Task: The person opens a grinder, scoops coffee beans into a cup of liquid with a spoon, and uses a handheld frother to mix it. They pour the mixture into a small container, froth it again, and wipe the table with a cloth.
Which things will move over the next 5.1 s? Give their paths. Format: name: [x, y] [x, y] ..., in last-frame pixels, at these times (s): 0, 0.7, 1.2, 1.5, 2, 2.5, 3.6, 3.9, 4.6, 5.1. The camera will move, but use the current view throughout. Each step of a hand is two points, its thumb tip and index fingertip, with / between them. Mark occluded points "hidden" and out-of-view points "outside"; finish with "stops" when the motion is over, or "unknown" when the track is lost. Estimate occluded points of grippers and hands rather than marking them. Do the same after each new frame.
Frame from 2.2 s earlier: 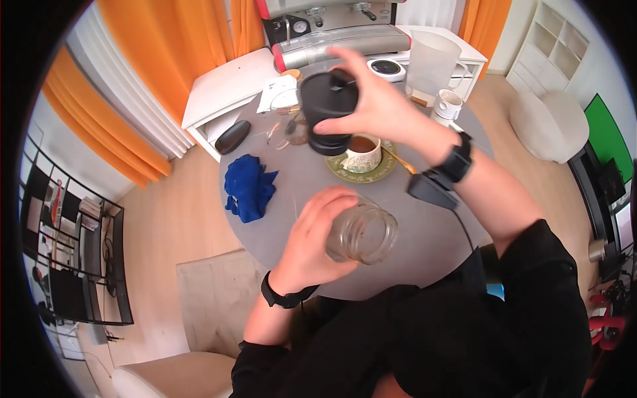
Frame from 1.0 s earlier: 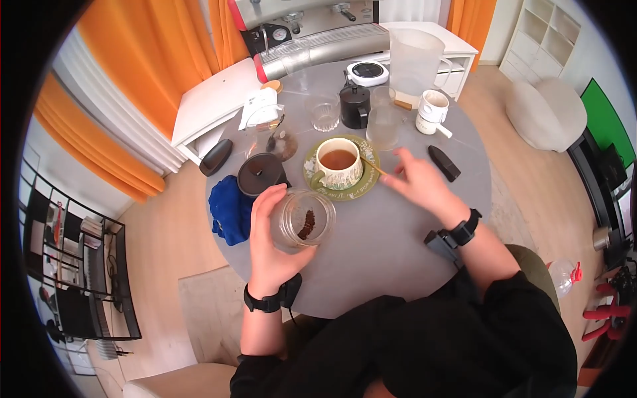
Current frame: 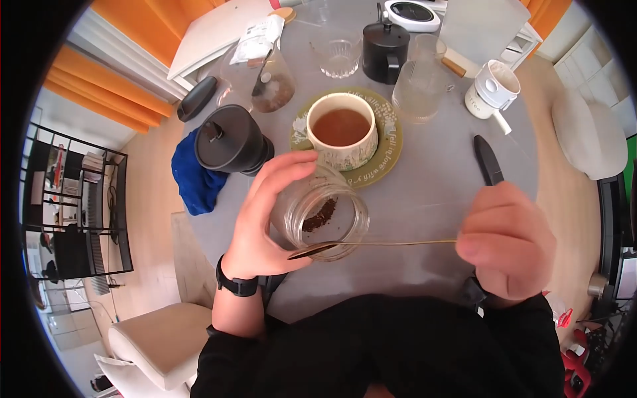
glass grinder jar: [320, 213] [329, 227] [308, 210] [310, 217] [324, 239] [326, 240] [327, 239] [326, 240] [309, 230] [303, 218]
gold spoon: [374, 244] [356, 229] [400, 177] [418, 99] [373, 128] [373, 116] [370, 127] [376, 113] [396, 127] [395, 118]
left hand: [320, 248]/[312, 171] [325, 257]/[324, 184] [323, 249]/[296, 168] [321, 260]/[293, 175] [326, 272]/[311, 194] [324, 271]/[313, 196] [326, 269]/[314, 197] [326, 268]/[314, 195] [322, 262]/[284, 184] [325, 259]/[283, 170]
right hand: [459, 241]/[461, 239] [398, 236]/[382, 228] [476, 145]/[459, 145] [465, 124]/[462, 107] [414, 156]/[399, 130] [409, 140]/[401, 123] [409, 147]/[399, 128] [426, 147]/[409, 125] [445, 149]/[433, 132] [422, 139]/[426, 135]

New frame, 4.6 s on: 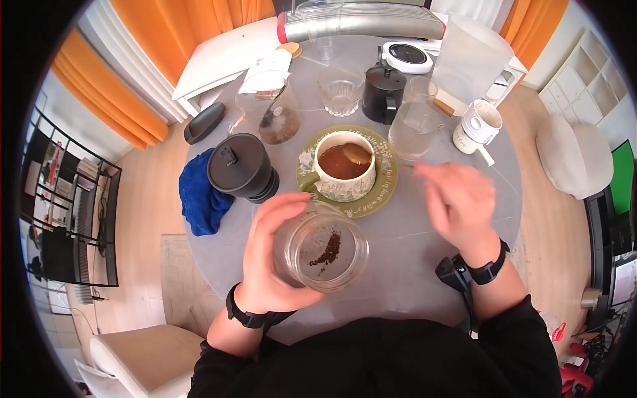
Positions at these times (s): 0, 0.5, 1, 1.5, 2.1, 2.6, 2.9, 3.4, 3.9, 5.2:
black coffee grinder top: [243, 168] [243, 168] [243, 168] [231, 145] [209, 183] [213, 170] [209, 178] [205, 175] [215, 173] [215, 173]
glass grinder jar: [320, 249] [315, 235] [224, 256] [224, 214] [252, 212] [249, 207] [252, 207] [254, 204] [258, 201] [258, 201]
gold spoon: [396, 163] [391, 155] hidden hidden hidden [387, 183] [387, 183] [387, 183] [387, 183] [389, 193]
cream patterned cup with green handle: [344, 166] [344, 166] [344, 166] [344, 166] [344, 166] [344, 166] [344, 166] [344, 166] [344, 166] [351, 189]
green saucer: [347, 172] [347, 172] [347, 172] [347, 172] [347, 172] [347, 172] [347, 172] [347, 172] [347, 172] [351, 193]
black handheld frother: [476, 195] [476, 195] [476, 195] [476, 195] [476, 195] [476, 195] [476, 195] [476, 195] [475, 191] [441, 119]
left hand: [328, 279]/[303, 207] [332, 276]/[303, 195] [241, 308]/[192, 231] [230, 254]/[210, 200] [257, 240]/[236, 190] [262, 231]/[237, 175] [262, 231]/[234, 178] [266, 227]/[245, 182] [259, 240]/[219, 212] [332, 225]/[298, 188]
right hand: [436, 181]/[426, 167] [415, 173]/[418, 170] [251, 203]/[244, 125] [207, 180]/[210, 75] [195, 224]/[165, 118] [188, 217]/[201, 136] [200, 220]/[168, 125] [203, 221]/[175, 119] [469, 200]/[487, 186] [439, 126]/[451, 75]

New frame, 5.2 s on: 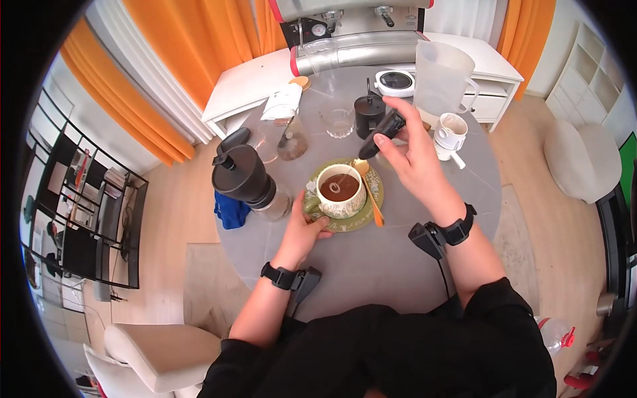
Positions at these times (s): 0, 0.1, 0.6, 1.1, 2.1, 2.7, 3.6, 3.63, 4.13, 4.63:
gold spoon: [370, 194] [376, 210] stops
cream patterned cup with green handle: [340, 191] [340, 192] [341, 190] [359, 177] [346, 181] [345, 179] stops
black handheld frother: [383, 133] [386, 139] [380, 142] [401, 134] [396, 144] stops
left hand: [327, 218]/[304, 192] [326, 219]/[306, 193] [315, 197]/[324, 208] [326, 183]/[336, 194] [324, 191]/[327, 207] [319, 192]/[323, 205] stops
right hand: [378, 138]/[384, 103] [384, 142]/[384, 112] [373, 158]/[364, 126] [386, 157]/[381, 119] [382, 171]/[368, 142] [380, 173]/[368, 144] [380, 177]/[371, 146] [380, 177]/[371, 146] [380, 175]/[373, 143] [382, 172]/[374, 139]

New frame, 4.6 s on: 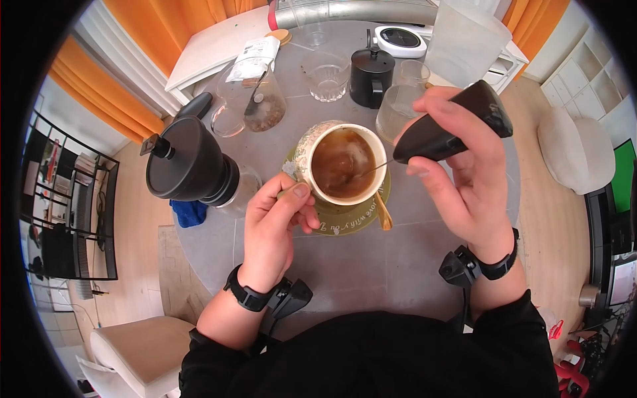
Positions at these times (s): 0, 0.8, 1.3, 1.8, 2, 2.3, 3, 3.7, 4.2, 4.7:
right hand: [415, 162]/[423, 106] [409, 167]/[404, 119] [412, 166]/[401, 129] [415, 166]/[402, 125] [416, 163]/[403, 125] [412, 163]/[400, 128] [412, 159]/[400, 129] [415, 157]/[404, 126] stops

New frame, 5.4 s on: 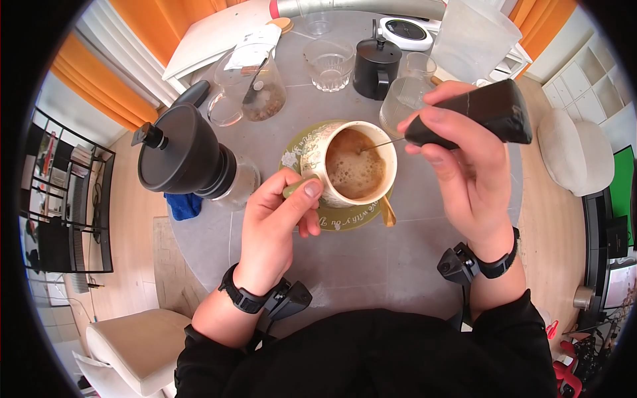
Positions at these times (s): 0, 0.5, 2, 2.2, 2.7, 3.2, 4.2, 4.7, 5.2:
cream patterned cup with green handle: [351, 163] [350, 163] [350, 162] [348, 161] [350, 159] [348, 156] [345, 153] stops
black handheld frother: [469, 116] [470, 116] [473, 126] [475, 125] [469, 129] [459, 138] [465, 132] stops
left hand: [311, 183]/[312, 198] [306, 181]/[309, 200] [300, 179]/[304, 198] [297, 178]/[302, 197] [293, 175]/[302, 198] [290, 172]/[304, 194] [284, 169]/[298, 192] [285, 169]/[294, 190] unknown
right hand: [426, 147]/[417, 115] [427, 147]/[418, 114] [430, 145]/[435, 119] [436, 145]/[438, 117] [427, 159]/[435, 121] [401, 176]/[416, 136] [410, 169]/[421, 141] stops

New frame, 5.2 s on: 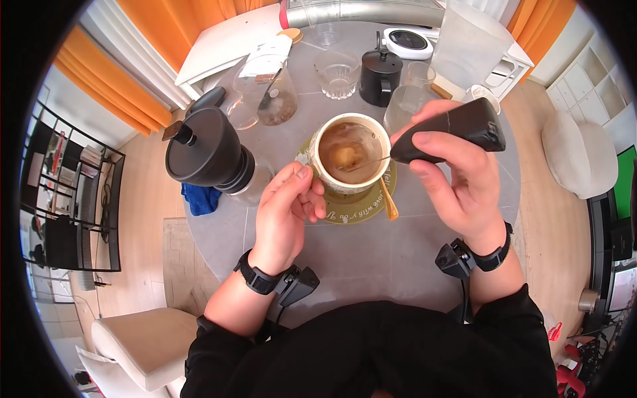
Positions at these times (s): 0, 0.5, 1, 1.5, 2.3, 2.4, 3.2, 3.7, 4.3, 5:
black handheld frother: [449, 131] [449, 132] [449, 132] [451, 133] [451, 142] [443, 142] [455, 126] [451, 128] [448, 129] [485, 127]
right hand: [407, 162]/[409, 139] [400, 169]/[405, 141] [404, 165]/[412, 139] [410, 165]/[415, 148] [405, 169]/[405, 152] [407, 170]/[398, 153] [415, 159]/[413, 134] [417, 153]/[413, 142] [410, 160]/[410, 146] [459, 145]/[497, 101]

